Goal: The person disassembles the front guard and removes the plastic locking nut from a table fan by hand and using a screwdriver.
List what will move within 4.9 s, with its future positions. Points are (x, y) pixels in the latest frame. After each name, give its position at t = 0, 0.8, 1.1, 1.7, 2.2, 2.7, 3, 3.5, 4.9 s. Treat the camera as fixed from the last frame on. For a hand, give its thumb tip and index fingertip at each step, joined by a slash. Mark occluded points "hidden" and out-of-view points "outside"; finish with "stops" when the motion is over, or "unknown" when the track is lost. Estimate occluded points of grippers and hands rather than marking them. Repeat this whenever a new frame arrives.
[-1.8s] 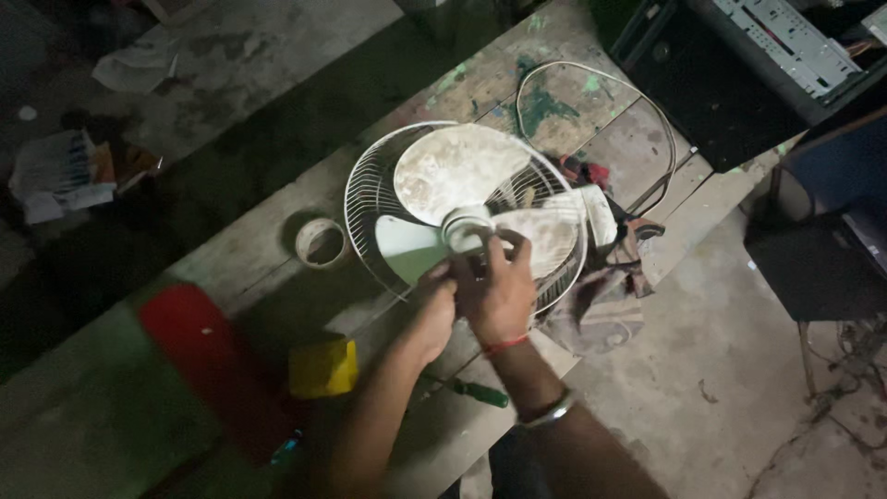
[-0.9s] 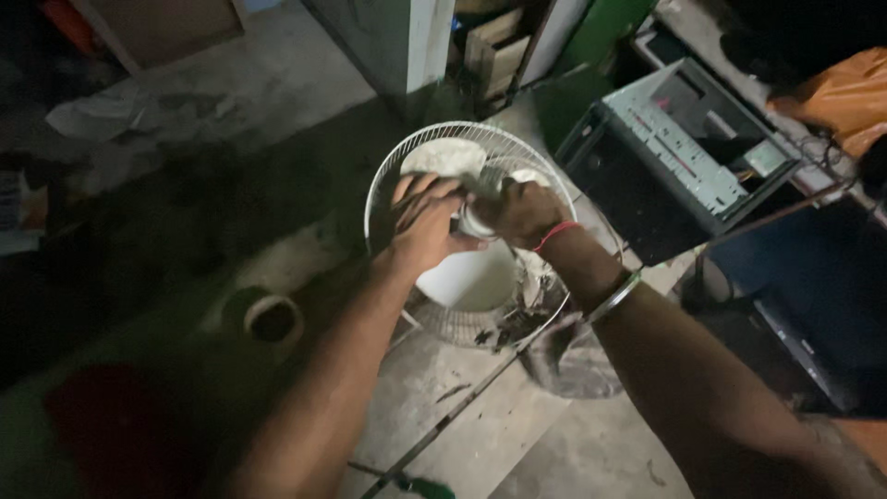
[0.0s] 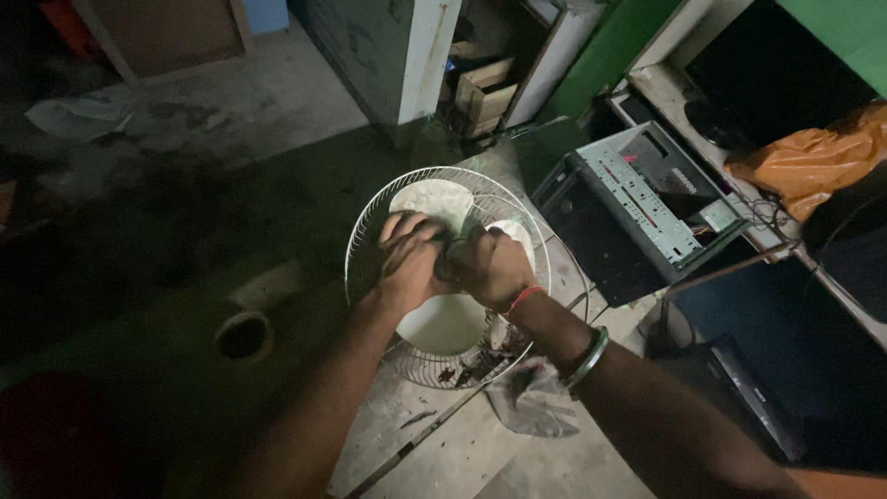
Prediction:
white plastic locking nut: (459, 259) (454, 254) (461, 257) (460, 261) (457, 263) (458, 271) (455, 269) (449, 302) (441, 326)
green-handled screwdriver: (378, 486) (378, 486) (378, 486) (378, 486) (378, 486) (378, 486) (378, 486) (378, 486) (522, 367)
left hand: (460, 288)/(445, 244) (458, 287)/(444, 231) (461, 291)/(446, 232) (461, 292)/(446, 238) (460, 295)/(443, 243) (459, 300)/(443, 242) (454, 300)/(445, 248) (435, 324)/(441, 271) (446, 320)/(431, 330)
right hand: (455, 270)/(459, 262) (458, 269)/(453, 249) (474, 285)/(449, 234) (465, 274)/(492, 244) (473, 287)/(445, 264) (455, 286)/(468, 228) (472, 312)/(433, 279) (482, 339)/(474, 321) (590, 337)/(590, 324)

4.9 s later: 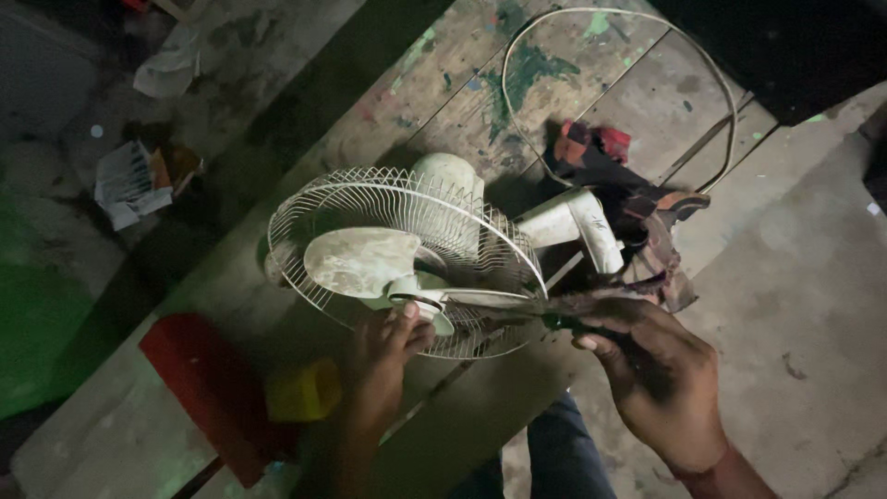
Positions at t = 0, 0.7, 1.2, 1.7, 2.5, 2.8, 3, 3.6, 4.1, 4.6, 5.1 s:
white plastic locking nut: (414, 309) (421, 311) (419, 309) (425, 317) (427, 315) (427, 318) (423, 315) (426, 318) (426, 319) (431, 316) (423, 319)
green-handled screwdriver: (554, 320) (530, 352) (513, 349) (527, 346) (538, 344) (543, 382) (542, 381) (527, 365) (522, 356) (528, 342) (523, 334)
left hand: (409, 310)/(413, 309) (415, 310)/(428, 315) (414, 307)/(424, 316) (417, 317)/(422, 327) (427, 312)/(423, 304) (423, 315)/(426, 311) (420, 312)/(424, 314) (421, 315)/(433, 320) (421, 317)/(429, 322) (409, 305)/(422, 308) (422, 319)/(419, 321)
right hand: (587, 338)/(588, 316) (551, 374)/(551, 343) (549, 389)/(533, 356) (544, 363)/(541, 337) (557, 354)/(549, 326) (566, 399)/(564, 370) (572, 398)/(567, 373) (558, 403)/(545, 359) (563, 422)/(543, 356) (573, 398)/(535, 340) (561, 369)/(531, 328)

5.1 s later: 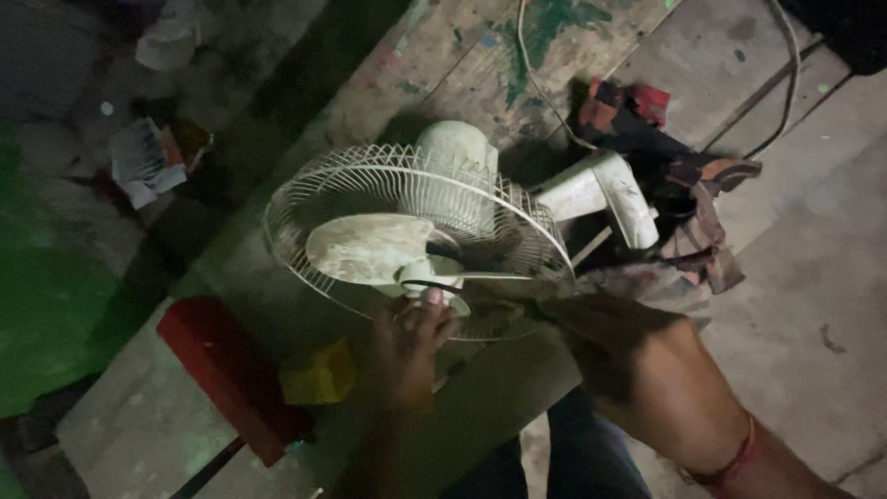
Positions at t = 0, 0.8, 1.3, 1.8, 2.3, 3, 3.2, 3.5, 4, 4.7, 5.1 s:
green-handled screwdriver: (538, 309) (535, 317) (536, 327) stops
left hand: (430, 295)/(427, 296) (400, 292)/(441, 291) (460, 296)/(429, 285) (409, 292)/(454, 308) (440, 289)/(443, 303) (453, 296)/(437, 299) (429, 287)/(449, 301) (405, 297)/(452, 310) (439, 292)/(436, 304) (447, 291)/(418, 301) (445, 292)/(433, 288)
right hand: (577, 352)/(545, 308) (581, 362)/(554, 322) (575, 376)/(545, 316) (579, 361)/(550, 325) (573, 365)/(549, 327) (577, 366)/(555, 326) (574, 368)/(552, 325) stops

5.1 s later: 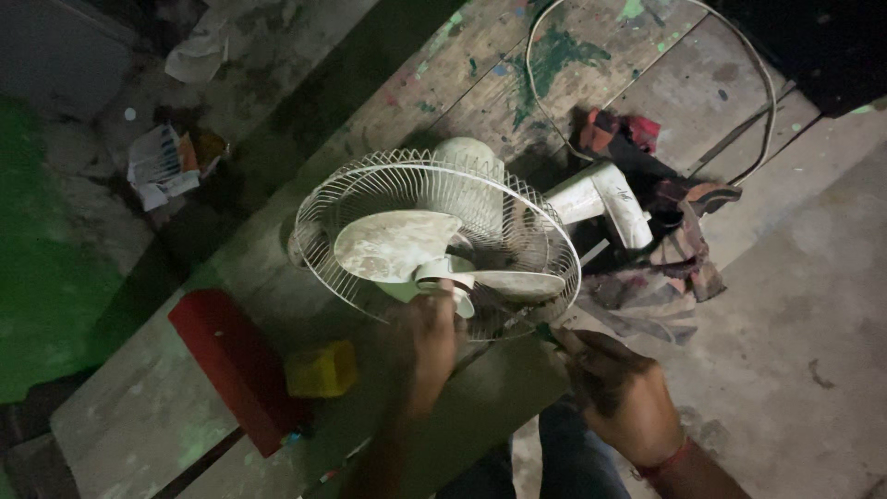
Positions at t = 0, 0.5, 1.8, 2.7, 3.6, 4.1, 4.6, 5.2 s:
white table fan with wire guard: (448, 234) (439, 238) (444, 233) (477, 231) (480, 237) (498, 227) (490, 229) (488, 230)
white plastic locking nut: (442, 290) (436, 298) (434, 292) (485, 274) (474, 292) (504, 259) (506, 274) (507, 284)
green-handled screwdriver: (546, 333) (538, 334) hidden hidden (472, 368) stops
left hand: (457, 296)/(444, 293) (409, 291)/(450, 309) (436, 296)/(433, 312) (460, 287)/(471, 315) (442, 279)/(417, 247) (466, 289)/(456, 259) (472, 288)/(471, 270) (466, 284)/(466, 258)
right hand: (574, 371)/(559, 334) (565, 367)/(550, 334) (539, 400)/(517, 373) (493, 287)/(509, 272) (457, 301)/(505, 289) (486, 278)/(528, 258) (481, 281)/(522, 278) (511, 284)/(499, 305)

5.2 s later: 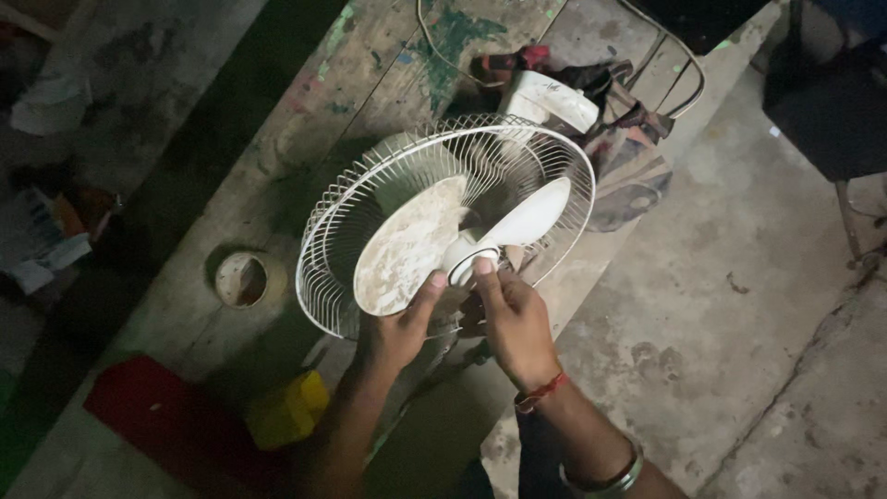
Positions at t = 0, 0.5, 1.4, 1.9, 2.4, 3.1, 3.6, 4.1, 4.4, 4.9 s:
right hand: (482, 268)/(474, 292) (470, 270)/(492, 266) (466, 285)/(491, 260) (466, 291)/(492, 264) (476, 276)/(505, 254) (469, 293)/(495, 262) (481, 269)/(503, 260) (477, 274)/(484, 273) (479, 274)/(504, 255) (473, 277)/(487, 274)

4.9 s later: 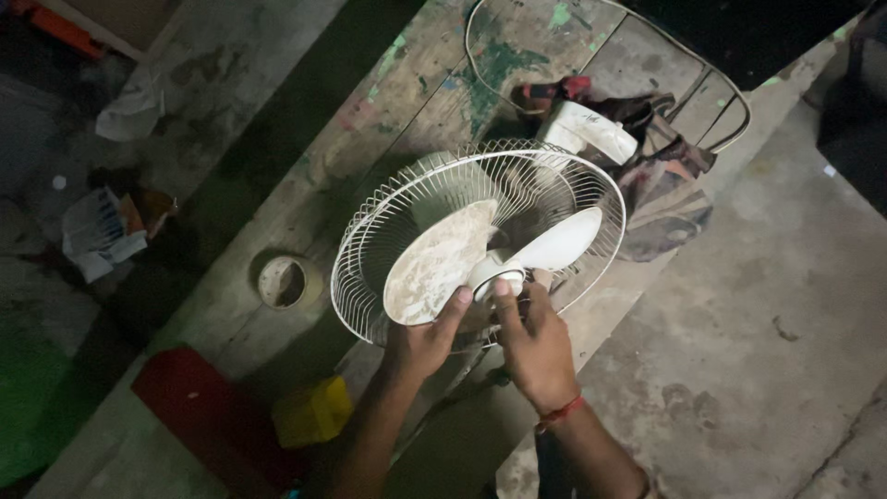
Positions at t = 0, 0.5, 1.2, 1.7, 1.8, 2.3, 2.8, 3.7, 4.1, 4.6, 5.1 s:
left hand: (464, 293)/(459, 268) (464, 295)/(460, 268) (465, 292)/(463, 270) (463, 287)/(452, 266) (461, 289)/(452, 267) (463, 288)/(450, 267) (464, 289)/(451, 266) (449, 335)/(422, 321) (467, 310)/(455, 286) (457, 320)/(438, 304) (483, 318)/(475, 281)
right hand: (503, 292)/(516, 290) (497, 296)/(510, 297) (484, 301)/(524, 273) (500, 293)/(530, 274) (502, 287)/(516, 281) (502, 278)/(523, 271) (494, 279)/(525, 276) (498, 301)/(523, 272) (513, 278)/(496, 295) (508, 315)/(514, 275) (493, 292)/(525, 274)

